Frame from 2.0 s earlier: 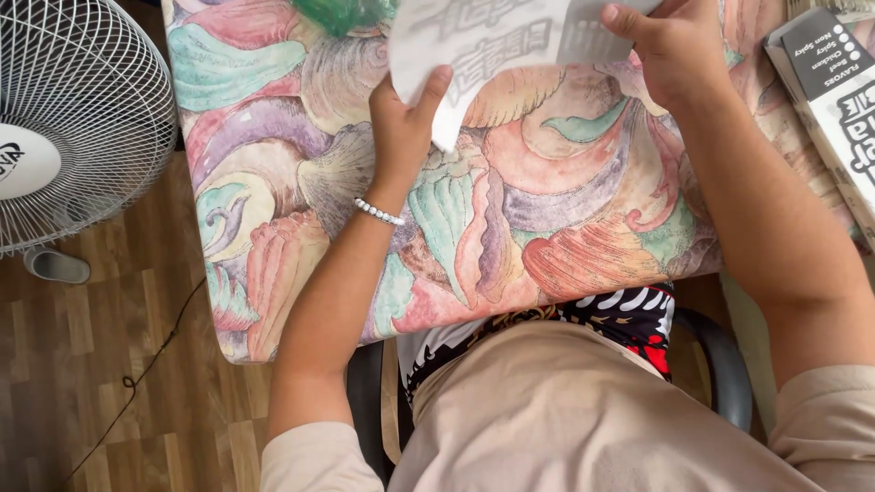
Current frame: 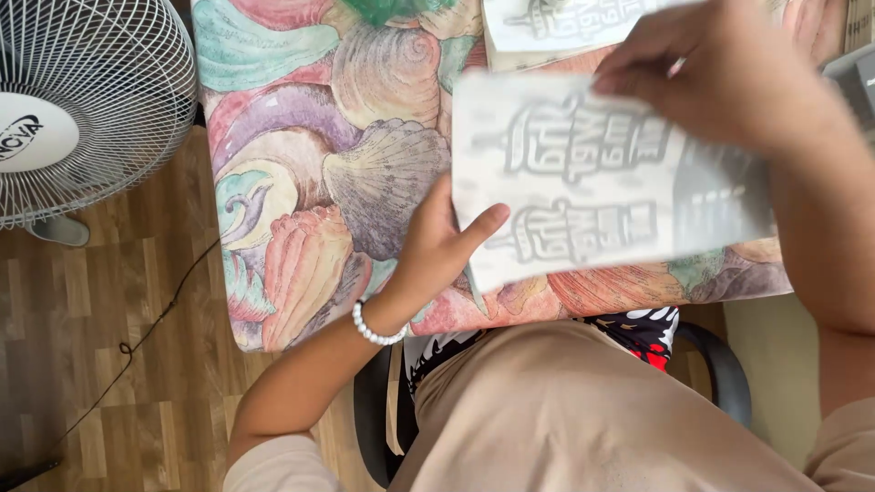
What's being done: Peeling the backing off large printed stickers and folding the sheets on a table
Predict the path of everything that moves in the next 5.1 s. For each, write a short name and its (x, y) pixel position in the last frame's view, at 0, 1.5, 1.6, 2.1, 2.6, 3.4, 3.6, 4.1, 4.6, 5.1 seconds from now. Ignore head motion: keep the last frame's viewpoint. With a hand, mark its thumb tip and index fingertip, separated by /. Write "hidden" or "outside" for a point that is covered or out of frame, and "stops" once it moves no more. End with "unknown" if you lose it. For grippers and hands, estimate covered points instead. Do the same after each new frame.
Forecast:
printed shawarma wrapper sheet: (602, 178) (560, 208) (561, 208) (558, 209) stops
left hand: (502, 209)/(486, 170) (460, 136)/(467, 136) (456, 135)/(464, 138) (452, 134)/(459, 140) (453, 138)/(463, 140) (475, 144)/(473, 147) (478, 142)/(464, 152) (419, 122)/(406, 139) (494, 172)/(509, 134) (501, 166)/(531, 138)
right hand: (599, 84)/(605, 81) (612, 120)/(599, 124) (621, 118)/(604, 127) (642, 127)/(629, 130) (647, 139)/(606, 126) (669, 133)/(578, 138) (658, 132)/(557, 135) (656, 132)/(557, 136) (645, 137)/(559, 138) (655, 141)/(572, 137)

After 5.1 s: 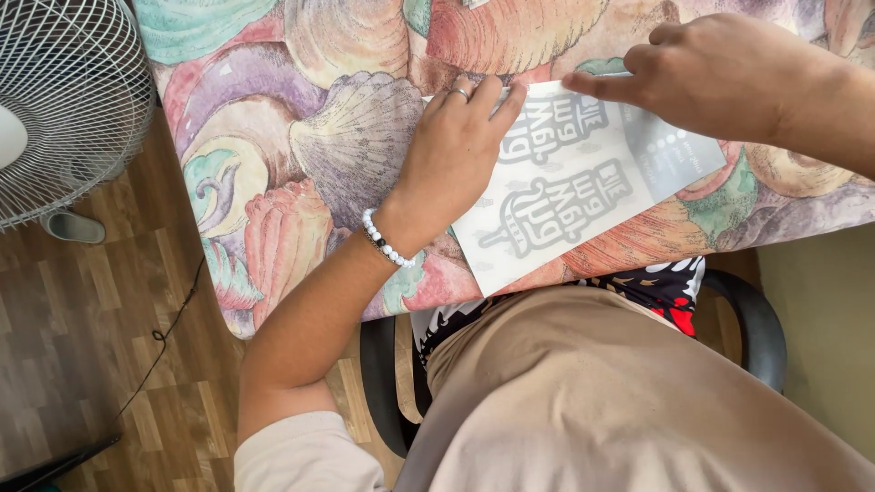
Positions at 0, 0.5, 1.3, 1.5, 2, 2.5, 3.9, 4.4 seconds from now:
printed shawarma wrapper sheet: (563, 174) (563, 172) (560, 172) (556, 173) (562, 173) (557, 166) (638, 133) (633, 80)
left hand: (489, 124)/(520, 87) (485, 131)/(520, 83) (467, 139)/(482, 89) (472, 133)/(496, 87) (465, 133)/(474, 90) (469, 133)/(488, 86) (575, 94)/(567, 81) (524, 101)/(529, 91)
right hand: (671, 73)/(572, 80) (704, 77)/(677, 81) (665, 87)/(644, 79) (603, 90)/(616, 102) (697, 80)/(666, 76) (597, 94)/(591, 96) (820, 42)/outside (692, 63)/(699, 74)

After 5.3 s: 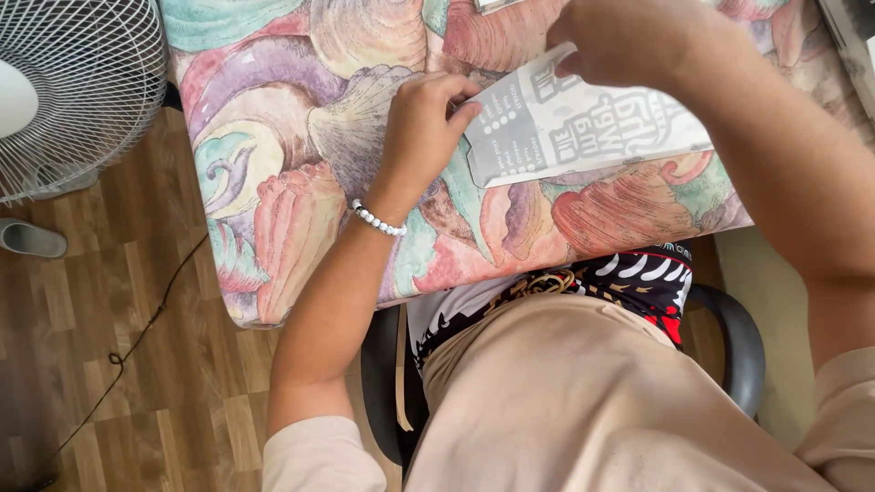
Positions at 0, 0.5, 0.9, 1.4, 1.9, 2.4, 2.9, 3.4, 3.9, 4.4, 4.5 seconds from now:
printed shawarma wrapper sheet: (595, 120) (608, 114) (619, 121) (618, 119) (607, 122) (611, 125) stops
left hand: (482, 108)/(481, 96) (486, 127)/(492, 122) (501, 187)/(505, 181) (501, 187)/(504, 182) (488, 185)/(496, 186) (488, 181)/(500, 181) (494, 184)/(501, 185) (499, 182)/(505, 182) (497, 181)/(509, 177) (496, 179)/(518, 169) (496, 179)/(518, 170)
right hand: (561, 69)/(551, 33) (554, 202)/(537, 184) (557, 203)/(549, 199) (549, 177)/(543, 178) (589, 167)/(583, 169) (629, 160)/(616, 159) (656, 156)/(649, 151) (682, 150)/(663, 148) (691, 148)/(669, 146) stops

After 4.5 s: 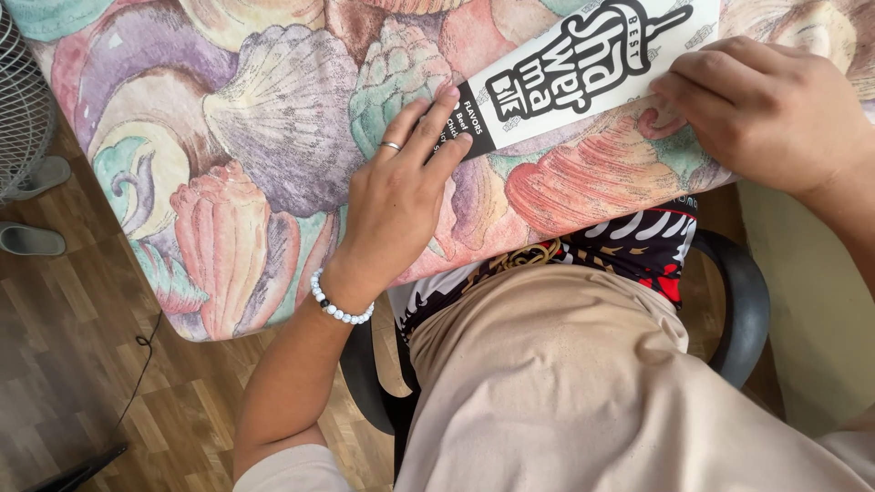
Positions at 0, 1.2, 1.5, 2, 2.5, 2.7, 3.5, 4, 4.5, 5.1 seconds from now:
printed shawarma wrapper sheet: (574, 72) (569, 66) (562, 48) (537, 75) (568, 73) (575, 71) (563, 61) (569, 63) (692, 52) outside
left hand: (440, 157)/(466, 142) (446, 157)/(467, 141) (449, 155)/(464, 144) (445, 159)/(480, 137) (454, 157)/(477, 127) (443, 163)/(468, 133) (433, 166)/(501, 123) (443, 141)/(463, 123) (501, 101)/(490, 83) outside/(590, 15)
right hand: (692, 79)/(670, 82) (551, 81)/(528, 71) (469, 82)/(510, 92) outside (648, 92)/(628, 88) (706, 77)/(677, 77) outside (708, 95)/(660, 97) (505, 72)/(537, 71) (774, 61)/outside

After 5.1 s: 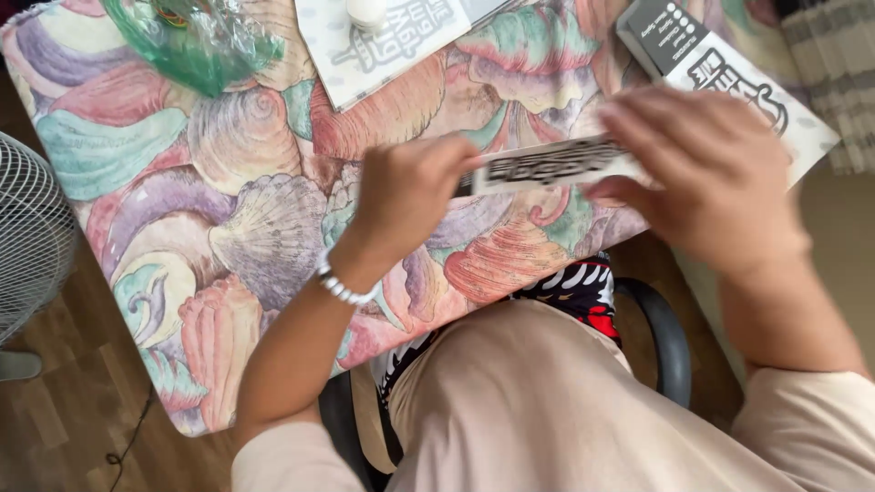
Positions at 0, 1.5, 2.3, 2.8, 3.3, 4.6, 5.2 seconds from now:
printed shawarma wrapper sheet: (554, 164) (686, 93) stops
printed shawarma wrapper sheet: (403, 30) (403, 30) (403, 5) (398, 5) (394, 9) (408, 66) (411, 75)
left hand: (485, 159)/(476, 167) (336, 61)/(318, 58) (344, 66)/(335, 69) (342, 60)/(336, 61) (342, 57)/(327, 63) (352, 136)/(344, 144) (341, 129)/(337, 108)
right hand: (578, 190)/(604, 114) (384, 63)/(395, 63) (381, 29)/(391, 24) (372, 53)/(364, 37) (373, 34)/(361, 2) (471, 28)/(478, 1) (484, 19)/outside

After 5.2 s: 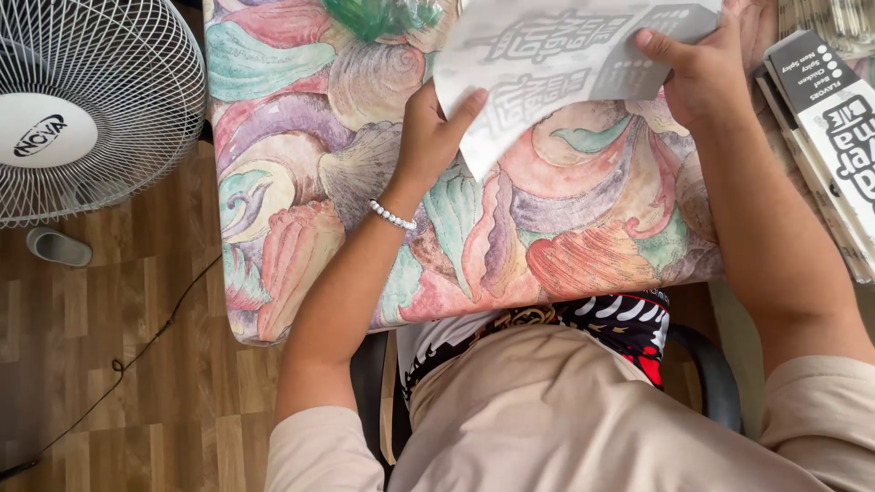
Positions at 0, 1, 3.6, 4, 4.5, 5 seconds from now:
printed shawarma wrapper sheet: (561, 66) (548, 59) (562, 114) (555, 223) stops
left hand: (482, 96)/(479, 81) (463, 84)/(458, 63) (492, 167)/(484, 197) (478, 161)/(473, 129) (476, 149)/(485, 143) (474, 147)/(480, 143)
right hand: (636, 38)/outside (622, 55)/(637, 16) (607, 30)/(619, 20) (555, 154)/(556, 150) (554, 146)/(552, 146) (544, 139)/(539, 144)

